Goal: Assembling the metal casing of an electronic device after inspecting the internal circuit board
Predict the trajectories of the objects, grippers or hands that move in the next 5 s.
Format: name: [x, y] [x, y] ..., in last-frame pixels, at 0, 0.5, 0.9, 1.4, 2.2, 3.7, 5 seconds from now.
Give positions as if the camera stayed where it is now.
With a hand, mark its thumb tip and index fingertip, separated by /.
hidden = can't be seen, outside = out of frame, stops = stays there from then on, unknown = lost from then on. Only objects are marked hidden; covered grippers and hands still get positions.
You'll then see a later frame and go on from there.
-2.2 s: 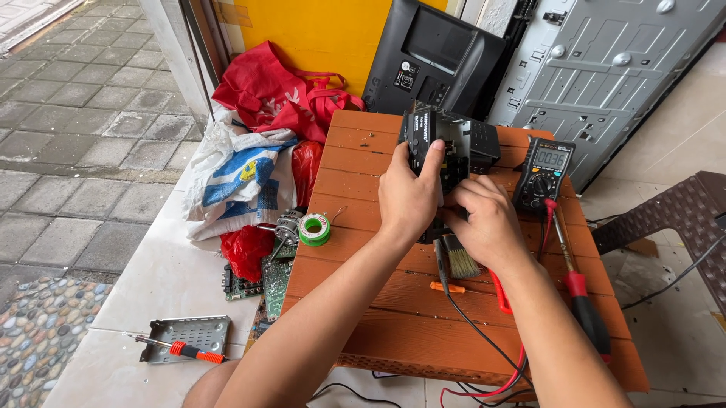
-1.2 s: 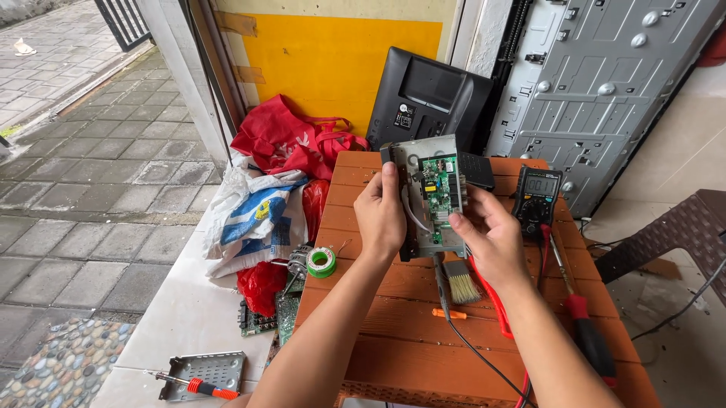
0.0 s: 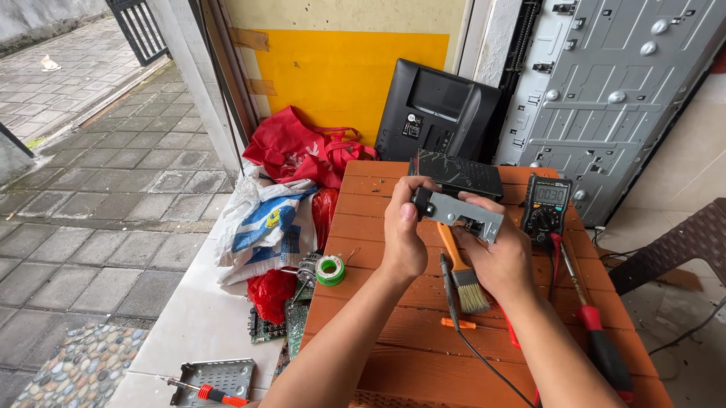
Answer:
set-top box chassis with green circuit board: [456, 213] [461, 205] [468, 205] [473, 198] [398, 199] [397, 204] [404, 217]
black vented metal cover: [457, 173] [457, 173] [457, 173] [457, 173] [457, 173] [440, 109] [414, 202]
left hand: [409, 204]/[439, 187] [412, 199]/[446, 164] [413, 196]/[452, 162] [417, 198]/[437, 146] [363, 178]/[372, 186] [364, 183]/[378, 188] [401, 187]/[405, 190]
right hand: [450, 228]/[465, 200] [473, 209]/[484, 193] [478, 212]/[495, 194] [474, 220]/[504, 190] [500, 206]/[504, 190] [452, 145]/[486, 95] [454, 195]/[464, 165]

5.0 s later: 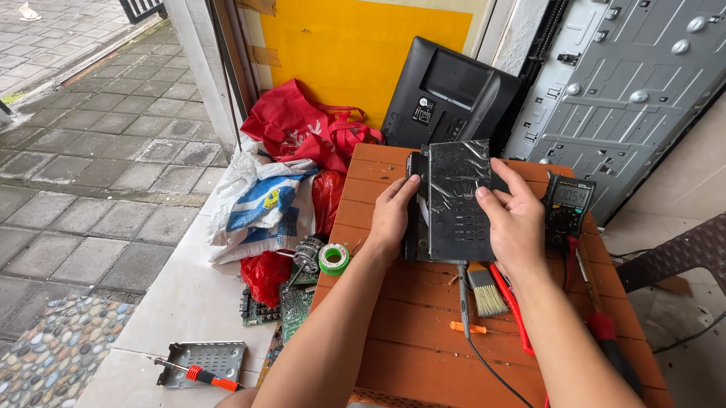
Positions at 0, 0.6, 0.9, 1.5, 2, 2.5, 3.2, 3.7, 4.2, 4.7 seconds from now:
set-top box chassis with green circuit board: [417, 210] [411, 213] [411, 213] [411, 216] [412, 216] [408, 217] [408, 215] [427, 223] [411, 249] [430, 261]
black vented metal cover: [459, 201] [446, 205] [444, 206] [448, 207] [451, 206] [443, 209] [449, 207] [478, 196] [503, 184] [441, 225]
left hand: [418, 178]/[421, 180] [420, 180]/[422, 183] [420, 179]/[420, 184] [417, 180]/[416, 184] [414, 181]/[413, 185] [419, 179]/[419, 185] [417, 174]/[417, 184] [414, 185]/[399, 198] [415, 203]/[403, 202] [393, 262]/[407, 192]
right hand: [477, 191]/[491, 158] [463, 197]/[478, 164] [460, 199]/[475, 166] [464, 200]/[481, 168] [468, 196]/[485, 166] [461, 201]/[475, 171] [470, 198]/[483, 170] [508, 190]/[510, 168] [532, 185]/[546, 165] [480, 212]/[476, 204]

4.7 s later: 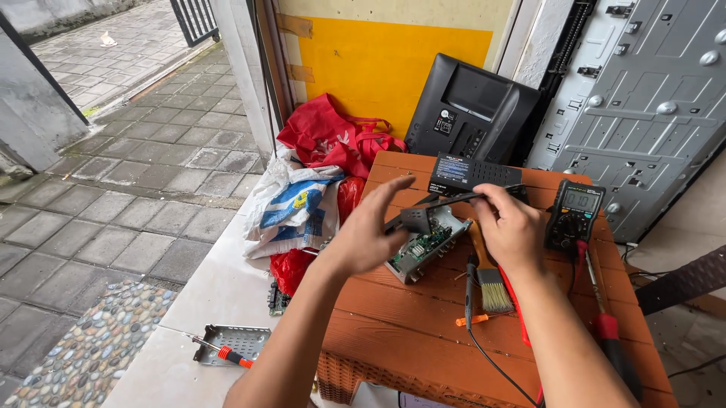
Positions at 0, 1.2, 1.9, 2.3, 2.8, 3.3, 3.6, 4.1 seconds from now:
black vented metal cover: [442, 206] [409, 181] [433, 192] [440, 194] [437, 197] [434, 197] [432, 198] [430, 202]
left hand: [399, 238]/[412, 178] [365, 190]/[356, 182] [396, 199]/[377, 182] [397, 216]/[387, 184] [386, 212]/[383, 184] [383, 214]/[382, 187] stops
right hand: [480, 197]/[475, 190] [446, 217]/[456, 197] [481, 198]/[481, 186] [492, 193]/[490, 183] [483, 197]/[482, 186] [479, 202]/[477, 190] [472, 205]/[474, 193] [477, 206]/[474, 198]

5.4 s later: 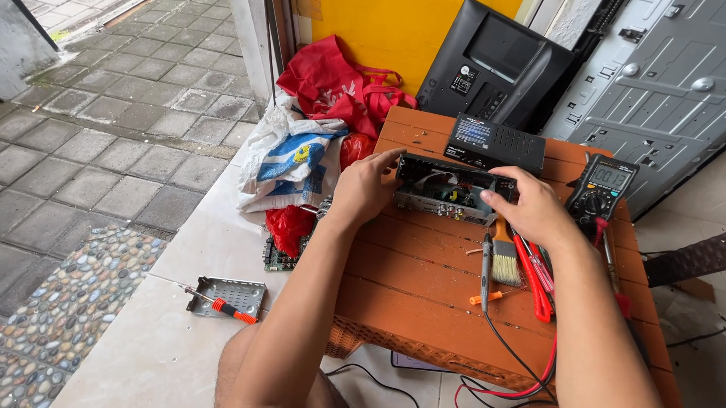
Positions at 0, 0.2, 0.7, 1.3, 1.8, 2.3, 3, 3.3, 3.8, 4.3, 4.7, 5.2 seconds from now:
set-top box chassis with green circuit board: [445, 197] [445, 197] [445, 197] [450, 198] [442, 209] [450, 181] [443, 185] [440, 188] [438, 190] [427, 178] [420, 178] [406, 154]
black vented metal cover: [454, 176] [455, 176] [462, 180] [460, 176] [449, 186] [481, 184] [481, 182] [479, 184] [469, 185] [460, 170] [448, 167] [443, 167]
left hand: [397, 184]/[404, 152] [397, 190]/[404, 155] [449, 209]/[433, 141] [448, 187]/[431, 156] [466, 142]/[430, 156] [475, 137]/[445, 148] [447, 143]/[441, 152] [445, 149]/[439, 158] [446, 149]/[441, 159] [437, 140]/[431, 153] [423, 141]/[422, 155] [417, 139]/[410, 155]
right hand: [491, 198]/[494, 175] [491, 186]/[492, 174] [500, 187]/[497, 174] [532, 155]/[543, 148] [483, 202]/[478, 214] [501, 168]/[492, 181] [507, 165]/[506, 151] [502, 169]/[510, 141] [495, 169]/[505, 139] [495, 161]/[496, 143] [474, 169]/[473, 148] [479, 174]/[470, 177]

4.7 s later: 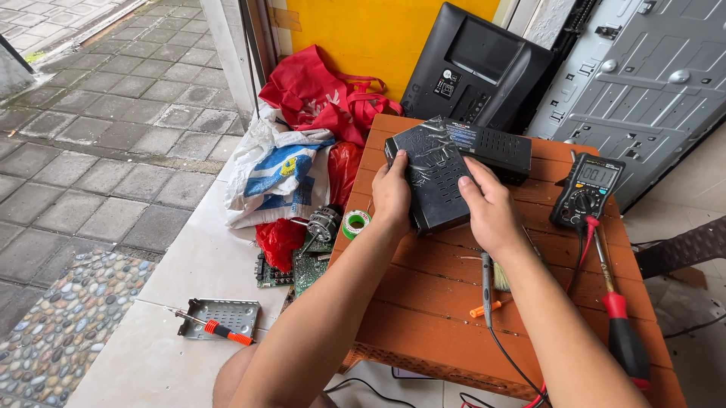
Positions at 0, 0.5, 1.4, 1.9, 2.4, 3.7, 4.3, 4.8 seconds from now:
set-top box chassis with green circuit board: [406, 187] [390, 164] [444, 171] [442, 177] [481, 215] [472, 208] [441, 121] [483, 181]
black vented metal cover: [433, 175] [428, 175] [481, 187] [480, 191] [452, 202] [438, 198] [453, 161] [509, 174]
left hand: [407, 149]/[407, 163] [401, 148]/[395, 163] [456, 161]/[447, 137] [459, 164]/[451, 143] [445, 152]/[460, 163] [442, 154]/[453, 181] [413, 144]/[410, 129] [522, 233]/[482, 146]
right hand: [459, 177]/[456, 154] [464, 180]/[455, 184] [522, 154]/[514, 136] [532, 156]/[510, 146] [518, 157]/[517, 132] [514, 158]/[507, 147] [483, 167]/[482, 146] [552, 149]/[532, 153]

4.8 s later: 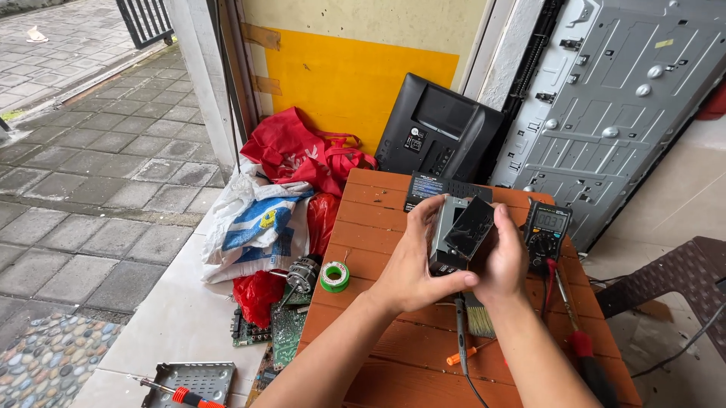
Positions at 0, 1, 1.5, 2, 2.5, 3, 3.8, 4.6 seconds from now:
set-top box chassis with green circuit board: [447, 236] [438, 236] [435, 294] [406, 261] [392, 220] [386, 204] [434, 226] [437, 249]
black vented metal cover: [470, 229] [459, 234] [453, 273] [432, 253] [416, 213] [415, 197] [460, 230] [415, 243]
left hand: [482, 284]/[443, 205] [460, 276]/[434, 207] [432, 252]/[428, 234] [405, 220]/[430, 230] [375, 190]/[407, 193] [380, 183]/[413, 180] [430, 211]/[439, 173] [397, 171]/[422, 207]
right hand: [506, 206]/[489, 209] [484, 209]/[474, 212] unknown

